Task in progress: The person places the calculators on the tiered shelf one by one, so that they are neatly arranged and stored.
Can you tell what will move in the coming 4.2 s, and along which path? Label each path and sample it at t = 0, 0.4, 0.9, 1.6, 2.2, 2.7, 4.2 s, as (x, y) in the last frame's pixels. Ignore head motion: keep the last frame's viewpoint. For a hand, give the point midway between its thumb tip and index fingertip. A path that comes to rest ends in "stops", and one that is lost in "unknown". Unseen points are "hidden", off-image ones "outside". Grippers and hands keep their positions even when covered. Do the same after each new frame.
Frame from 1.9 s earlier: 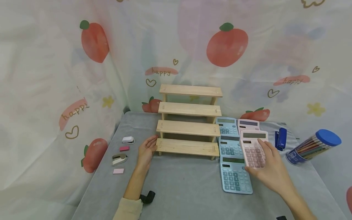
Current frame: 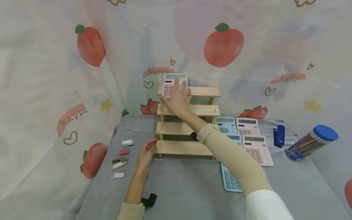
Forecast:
blue calculator: (233, 177) (233, 177) (233, 177) (235, 174) (236, 172) (231, 147) (201, 87)
right hand: (170, 87) (186, 105) (215, 136) (232, 178) (234, 176) (229, 150) (206, 92)

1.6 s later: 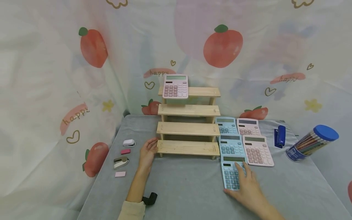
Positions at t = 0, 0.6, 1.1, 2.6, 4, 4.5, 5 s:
blue calculator: (235, 174) (235, 172) (230, 146) (201, 87) stops
pink calculator: (258, 151) (258, 151) (258, 151) hidden (255, 150) (259, 146) (241, 130)
right hand: (231, 178) (234, 175) (229, 150) (206, 92) (255, 153) (256, 148) (240, 134)

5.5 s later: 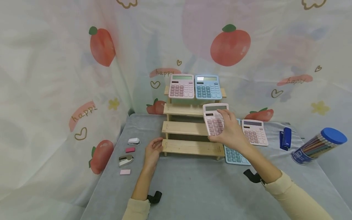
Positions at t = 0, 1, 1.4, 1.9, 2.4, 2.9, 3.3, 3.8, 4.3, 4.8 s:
pink calculator: (217, 120) (182, 110) stops
blue calculator: (236, 153) (236, 153) (236, 153) (236, 153) (236, 153) (236, 149) (237, 148) (240, 133) (218, 120) (207, 112)
right hand: (215, 124) (176, 112) (175, 110) (201, 128) (235, 148) (235, 154) (238, 151) (241, 138) (219, 124) (204, 114)

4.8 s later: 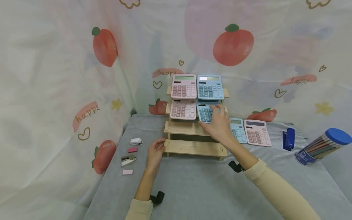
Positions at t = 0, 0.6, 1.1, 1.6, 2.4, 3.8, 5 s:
pink calculator: (257, 133) (257, 133) (257, 133) (257, 133) (260, 130) (198, 140) (182, 128)
right hand: (207, 114) (222, 119) (253, 135) (256, 137) (260, 134) (200, 147) (181, 132)

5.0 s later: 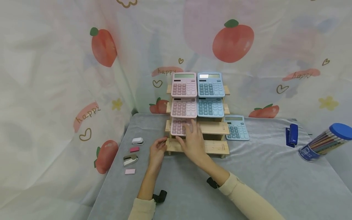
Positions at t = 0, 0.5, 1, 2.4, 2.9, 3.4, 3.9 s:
blue calculator: (237, 128) (237, 128) (237, 128) (242, 125) (233, 132) (215, 134) (210, 129)
right hand: (181, 131) (212, 130) (238, 123) (244, 128) (236, 135) (216, 138) (206, 131)

